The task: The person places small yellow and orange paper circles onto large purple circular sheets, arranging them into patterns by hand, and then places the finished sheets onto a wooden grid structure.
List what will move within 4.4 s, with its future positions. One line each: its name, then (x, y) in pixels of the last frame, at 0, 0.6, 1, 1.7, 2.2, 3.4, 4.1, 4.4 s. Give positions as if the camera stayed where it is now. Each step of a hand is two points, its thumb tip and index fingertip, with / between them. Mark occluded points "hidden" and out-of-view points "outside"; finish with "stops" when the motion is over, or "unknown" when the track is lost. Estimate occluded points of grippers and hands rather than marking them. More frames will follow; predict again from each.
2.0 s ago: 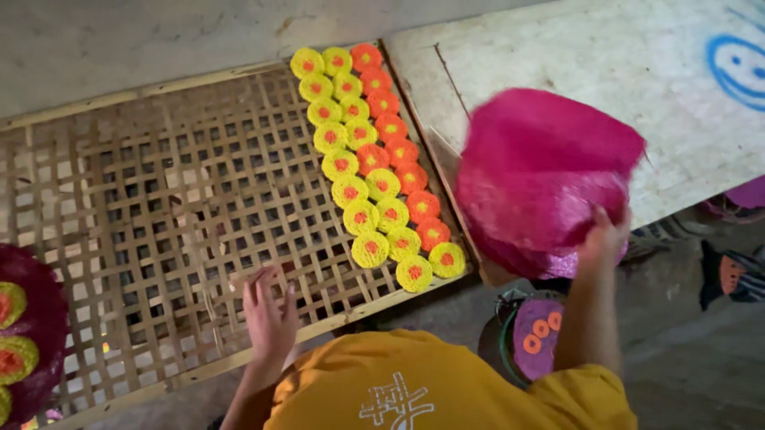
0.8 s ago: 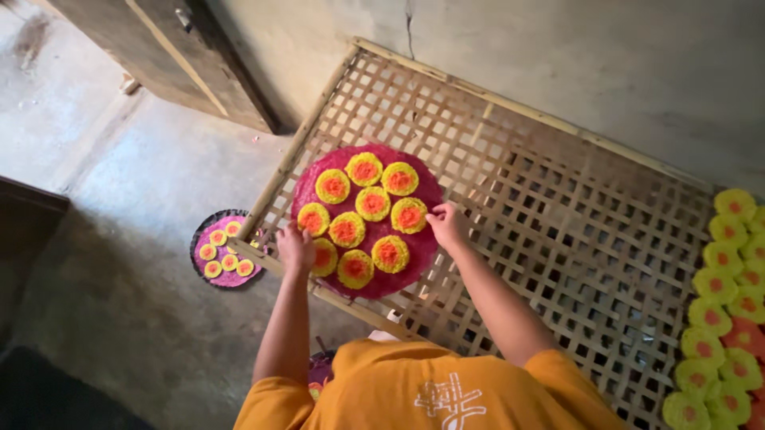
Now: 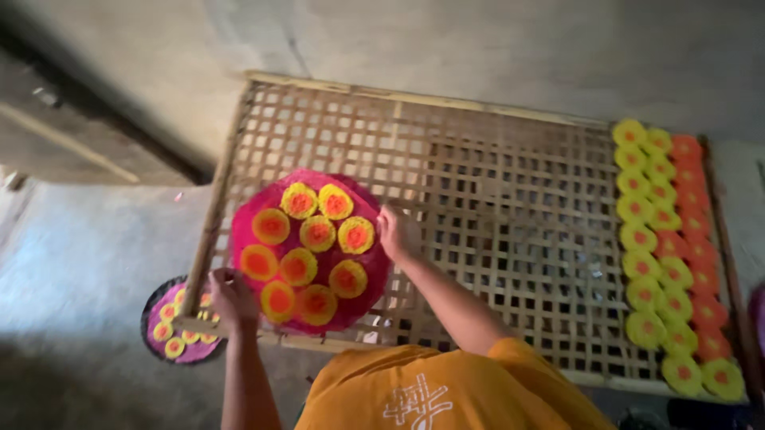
round magenta sheet: (311, 252) (497, 254) (486, 243) stops
yellow circle with orange center: (355, 235) (590, 286) (583, 284) (619, 350) (665, 353) hidden (642, 328) (642, 328)
yellow circle with orange center: (348, 279) (556, 307) (543, 308) (529, 309) (552, 315) (637, 85) (625, 89) (625, 89)
yellow circle with orange center: (300, 201) (585, 218) (589, 219) (589, 219) (589, 219) (579, 180) (646, 132) (639, 111)
yellow circle with orange center: (271, 226) (497, 207) (478, 196) (478, 196) (478, 196) (478, 196) (478, 196) (494, 199)
yellow circle with orange center: (335, 201) (566, 245) (546, 236) stops
yellow circle with orange center: (317, 233) (525, 248) (507, 238) stops
yellow circle with orange center: (258, 262) (462, 222) (448, 208) stops
yellow circle with orange center: (298, 266) (488, 254) (473, 243) stops
yellow circle with orange center: (316, 305) (472, 293) (455, 276) stops
yellow circle with orange center: (277, 301) (446, 259) (426, 243) stops
left hand: (237, 271)/(234, 273) (469, 223)/(458, 211) (520, 298)/(531, 283) (511, 302)/(519, 290) (552, 319)/(549, 302) (564, 180)/(559, 167) (628, 156)/(620, 152) (558, 161)/(548, 141)
right hand: (380, 215)/(384, 216) (610, 293)/(621, 293) (565, 297)/(571, 285) (634, 354)/(647, 353) (648, 338)/(646, 335) (652, 83)/(659, 72) (648, 134)/(643, 134) (640, 109)/(651, 98)

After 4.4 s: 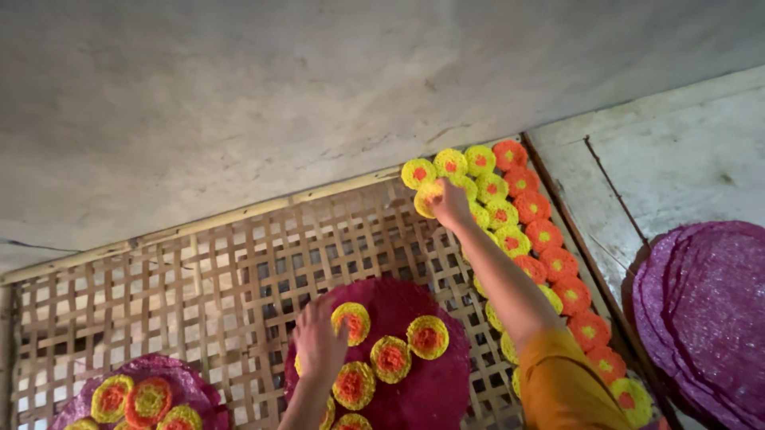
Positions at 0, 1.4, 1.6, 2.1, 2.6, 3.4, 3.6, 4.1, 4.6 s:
yellow circle with orange center: (350, 324) (433, 232) (436, 242) stops
yellow circle with orange center: (427, 337) (422, 340) (428, 345) (437, 286) (440, 266) (438, 293) stops
yellow circle with orange center: (391, 358) (391, 358) (391, 358) (391, 358) (391, 358) (437, 371) (438, 313) (445, 312) (451, 333)
yellow circle with orange center: (301, 363) (301, 363) (301, 363) (301, 363) (301, 363) (301, 363) (301, 363) (301, 363) (341, 341)
left hand: (351, 317)/(335, 295) (405, 356)/(402, 329) (423, 354)/(410, 329) (425, 293)/(419, 274) (392, 328)/(384, 306) (406, 371)/(398, 363) (394, 359)/(389, 349) (311, 384)/(292, 371) (335, 365)/(323, 357)
right hand: (430, 196)/(434, 181) (437, 235)/(442, 221) (441, 317)/(442, 318) (452, 286)/(451, 276) (450, 265)/(457, 249) (445, 373)/(436, 363) (451, 317)/(448, 303) (446, 314)/(448, 291) (339, 377)/(340, 360)

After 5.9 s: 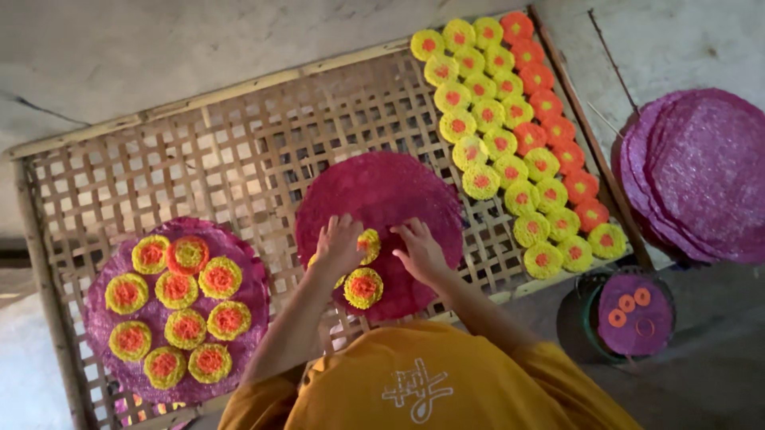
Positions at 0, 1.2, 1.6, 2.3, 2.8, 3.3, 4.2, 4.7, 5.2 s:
round magenta sheet: (379, 234) (379, 234) (379, 234) (379, 234) (379, 234) (379, 234) (379, 234) (414, 250) (630, 133)
yellow circle with orange center: (365, 246) (474, 218) (492, 208) stops
yellow circle with orange center: (363, 287) (350, 297) (355, 302) (440, 303) (493, 255) (505, 236) stops
yellow circle with orange center: (325, 269) (325, 269) (325, 269) (334, 279) (333, 296) (381, 301) (533, 270) (513, 267) (513, 267)
left hand: (363, 251)/(359, 232) (366, 285)/(367, 262) (348, 299)/(350, 285) (338, 285)/(333, 257) (327, 291)/(324, 279) (381, 298)/(374, 288) (373, 290)/(367, 266) (364, 286)/(354, 265) (356, 259)/(348, 246)
right hand: (394, 254)/(393, 230) (480, 216)/(488, 198) (382, 300)/(380, 289) (443, 290)/(451, 278) (493, 255)/(498, 242) (427, 288)/(420, 281) (528, 268)/(546, 253) (438, 196)/(446, 178) (706, 146)/(718, 141)

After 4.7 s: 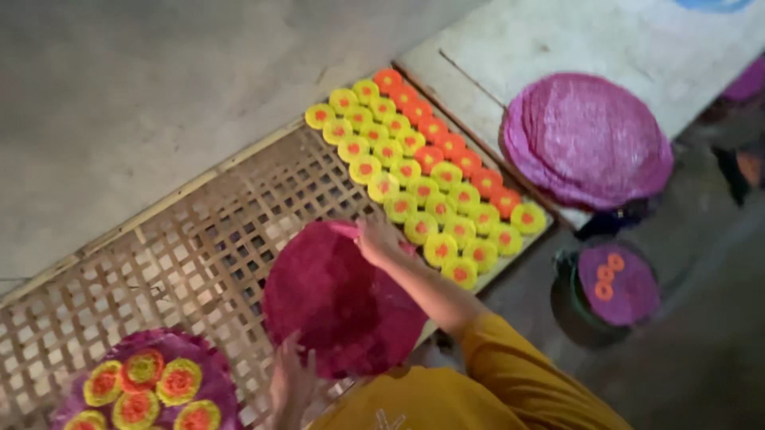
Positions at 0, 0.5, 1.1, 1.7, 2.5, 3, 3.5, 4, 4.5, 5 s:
round magenta sheet: (344, 299) (502, 136) (562, 153) stops
round light purple sheet: (146, 392) (146, 392) (146, 392) outside (177, 381) (296, 320) (303, 322) stops
orange circle with yellow center: (142, 369) (142, 369) (142, 369) (142, 369) (126, 345) (301, 264) (295, 278) (283, 240) (292, 212) (279, 114)
yellow circle with orange center: (104, 382) (104, 382) (104, 382) (104, 382) (99, 352) (272, 262) stops
yellow circle with orange center: (86, 423) (86, 423) (86, 423) (86, 423) (119, 382) (247, 298) stops
yellow circle with orange center: (179, 381) (179, 381) (179, 381) (179, 381) (187, 338) (338, 291) stops
yellow circle with orange center: (136, 408) (136, 408) (136, 408) (136, 408) (158, 365) (300, 298) stops
yellow circle with orange center: outside outside outside outside (185, 396) (303, 339) stops
yellow circle with orange center: outside outside outside outside (142, 428) (237, 340) stops
yellow circle with orange center: outside outside outside outside outside (281, 378) stops
left hand: (311, 350)/(297, 332) (297, 325)/(284, 315) (220, 373)/(194, 369) (231, 381)/(203, 379) (205, 366)/(203, 357) (300, 304)/(297, 287) (283, 292)/(290, 262) (283, 251)/(281, 233) (311, 229)/(300, 221) (287, 204)/(278, 195)
right hand: (357, 239)/(359, 220) (568, 126)/(576, 119) (533, 161)/(568, 145) (314, 281)/(312, 269) (379, 271)/(376, 263) (327, 290)/(326, 278) (306, 284)/(300, 276) (302, 258)/(294, 246) (315, 214)/(307, 223) (287, 115)/(289, 116)

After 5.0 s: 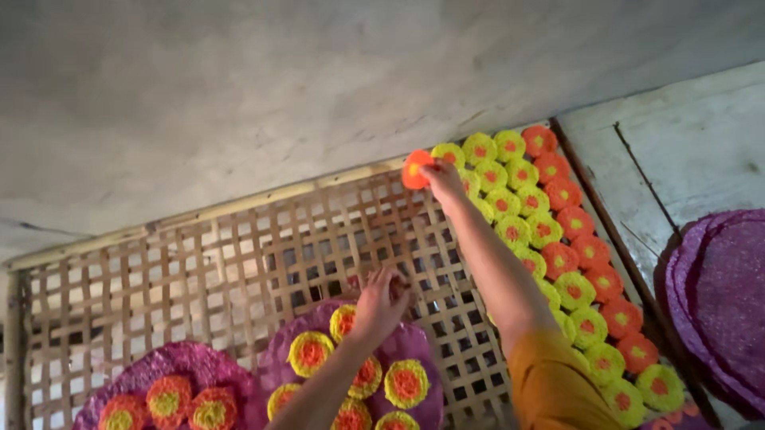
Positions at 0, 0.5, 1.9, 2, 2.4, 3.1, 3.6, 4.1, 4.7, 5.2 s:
orange circle with yellow center: (417, 170) (416, 184) (423, 162) (423, 159) (422, 162) (446, 188) stops
yellow circle with orange center: (347, 322) (353, 345) (432, 199) (432, 199) (432, 199) (439, 213) (462, 220) stops
yellow circle with orange center: (311, 354) (311, 354) (311, 354) (311, 354) (311, 354) (331, 365) (350, 350) (454, 242) (477, 262) (477, 262)
yellow circle with orange center: (406, 383) (406, 383) (406, 383) (406, 383) (406, 383) (406, 383) (406, 383) (406, 383) (406, 383) (421, 364)
left hand: (405, 293)/(398, 279) (341, 346)/(326, 333) (363, 323)/(357, 312) (361, 320)/(357, 311) (364, 318)/(358, 308) (326, 360)/(302, 333) (365, 354)/(352, 341) (438, 241)/(434, 222) (389, 382)/(404, 351) (406, 388)/(415, 354)
right hand: (423, 170)/(423, 169) (424, 177)/(429, 164) (431, 163)/(438, 151) (429, 160)/(435, 149) (433, 157)/(437, 148) (447, 207)/(450, 197) (393, 315)/(390, 310) (463, 236)/(463, 227) (436, 374)/(436, 357) (427, 377)/(426, 355)

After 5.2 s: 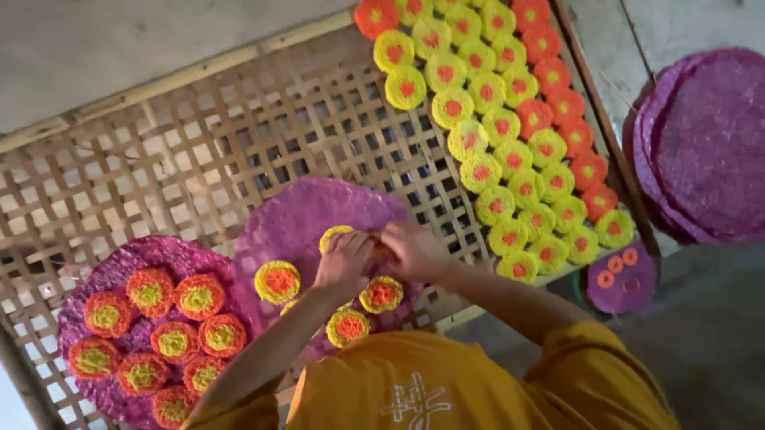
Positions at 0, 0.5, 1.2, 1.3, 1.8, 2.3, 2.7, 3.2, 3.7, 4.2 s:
yellow circle with orange center: (380, 248) (415, 146) (432, 142) stops
yellow circle with orange center: (336, 240) (336, 240) (362, 248) (364, 252) (426, 195) (436, 170) (442, 174) stops
yellow circle with orange center: (381, 294) (381, 294) (381, 294) (381, 294) (381, 294) (381, 294) (406, 305) (436, 281) (444, 193) (444, 200)
left hand: (366, 271)/(373, 239) (404, 146)/(398, 135) (358, 249)/(345, 240) (367, 250)/(353, 239) (415, 194)/(416, 173) (413, 185)/(408, 167) (386, 308)/(396, 278) (428, 269)/(423, 247) (431, 195)/(434, 173) (342, 295)/(331, 275)
right hand: (385, 257)/(384, 238) (427, 140)/(428, 128) (385, 259)/(386, 249) (386, 258)/(387, 248) (433, 190)/(433, 187) (444, 172)/(451, 148) (421, 305)/(421, 293) (444, 272)/(439, 262) (449, 189)/(456, 173) (386, 300)/(384, 280)

